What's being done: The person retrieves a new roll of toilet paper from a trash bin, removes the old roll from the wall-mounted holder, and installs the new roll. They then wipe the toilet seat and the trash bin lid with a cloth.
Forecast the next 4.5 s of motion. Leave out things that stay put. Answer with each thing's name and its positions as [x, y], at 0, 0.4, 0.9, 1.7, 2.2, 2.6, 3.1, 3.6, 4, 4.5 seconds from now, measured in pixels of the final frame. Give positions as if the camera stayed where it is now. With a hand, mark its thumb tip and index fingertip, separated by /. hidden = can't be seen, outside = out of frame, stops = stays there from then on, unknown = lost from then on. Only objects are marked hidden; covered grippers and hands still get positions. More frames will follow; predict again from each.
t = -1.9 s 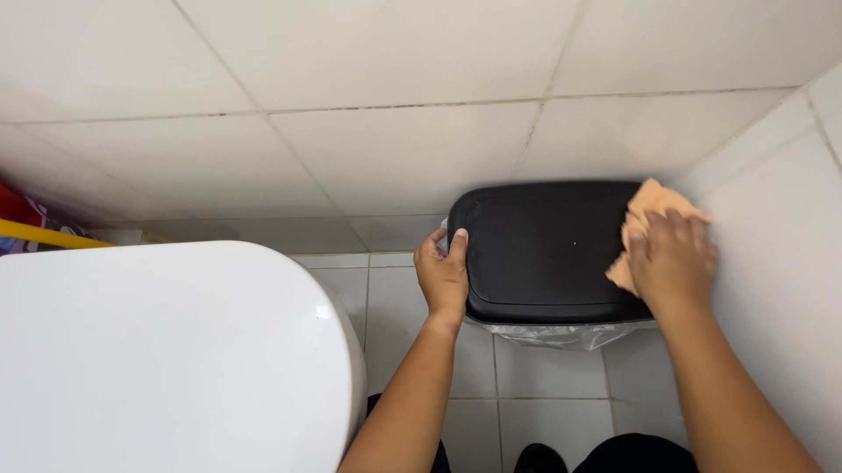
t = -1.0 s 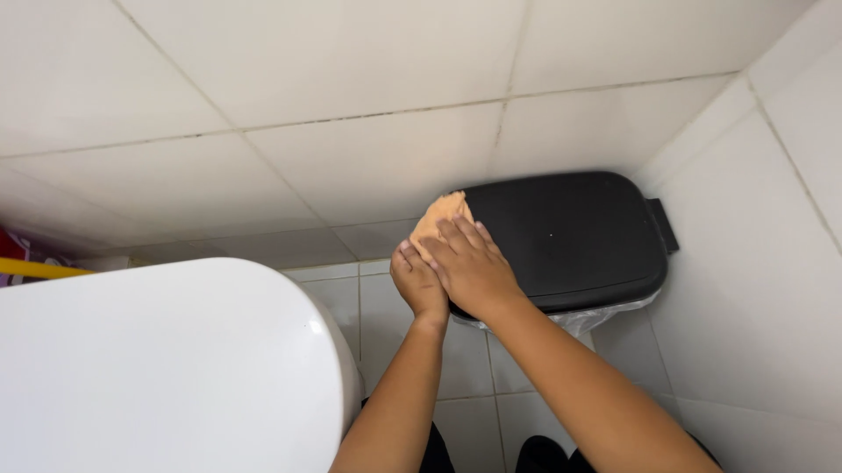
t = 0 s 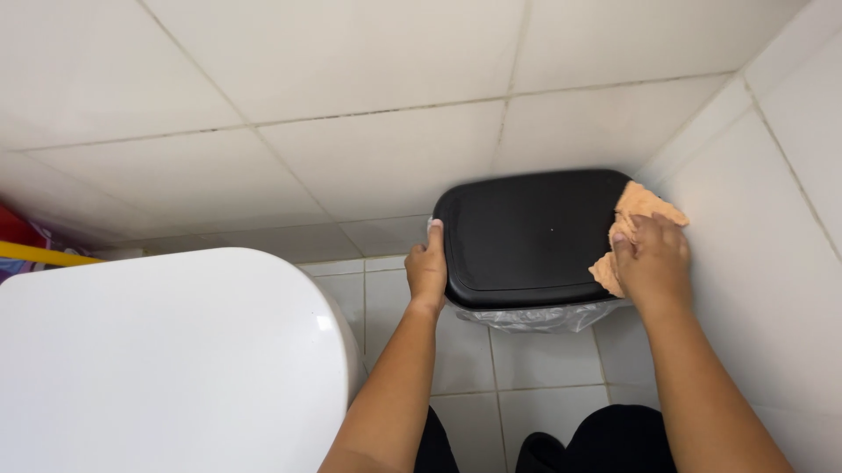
black lidded trash bin with plastic liner: [550, 242] [549, 243] [550, 226] hidden outside hidden hidden hidden hidden hidden
orange cleaning cloth: [635, 230] [647, 272] [727, 260] hidden outside outside [361, 260] [236, 220] [309, 402] [294, 230]
left hand: [435, 221]/[444, 254] [451, 220]/[448, 251] [393, 197]/[396, 224] unknown
right hand: [616, 239]/[632, 219] [643, 256]/[677, 248] [715, 250]/[763, 227] unknown

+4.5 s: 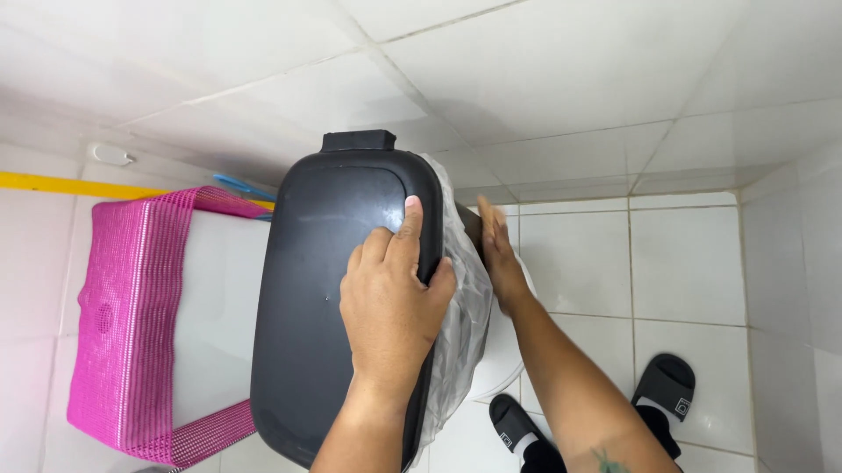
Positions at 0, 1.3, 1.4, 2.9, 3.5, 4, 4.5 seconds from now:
black lidded trash bin with plastic liner: [353, 309] [340, 306] [339, 304] [339, 309] [345, 304] [299, 340] [299, 340]
orange cleaning cloth: [489, 221] [484, 226] [480, 230] hidden [544, 344] [233, 200] [299, 295]
crumpled white tissue: hidden hidden hidden hidden hidden [358, 376] [313, 380]
left hand: [442, 265]/[410, 204] [436, 260]/[408, 201] [435, 262]/[407, 204] [447, 259]/[421, 202] [447, 244]/[419, 202] [293, 310]/[362, 295] [307, 328]/[321, 305]
right hand: [485, 228]/[494, 214] [463, 258]/[452, 245] [461, 247]/[452, 231] [474, 280]/[455, 274] [571, 323]/[546, 316] [311, 262]/[301, 247] [278, 433]/[263, 371]

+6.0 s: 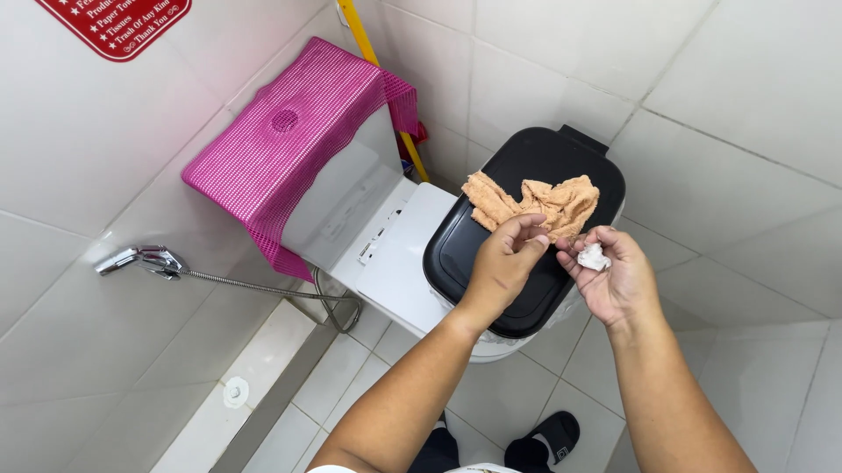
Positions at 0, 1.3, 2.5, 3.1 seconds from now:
black lidded trash bin with plastic liner: [524, 234] [527, 237] [537, 236] [538, 246]
orange cleaning cloth: [537, 206] [490, 176] [502, 157] [490, 322]
left hand: [544, 235]/[545, 216] [461, 149]/[457, 162] [538, 163]/[534, 150] [519, 320]/[521, 295]
right hand: [599, 230]/[594, 238] [584, 234]/[590, 247] [576, 212]/[584, 229] [570, 192]/[590, 208]

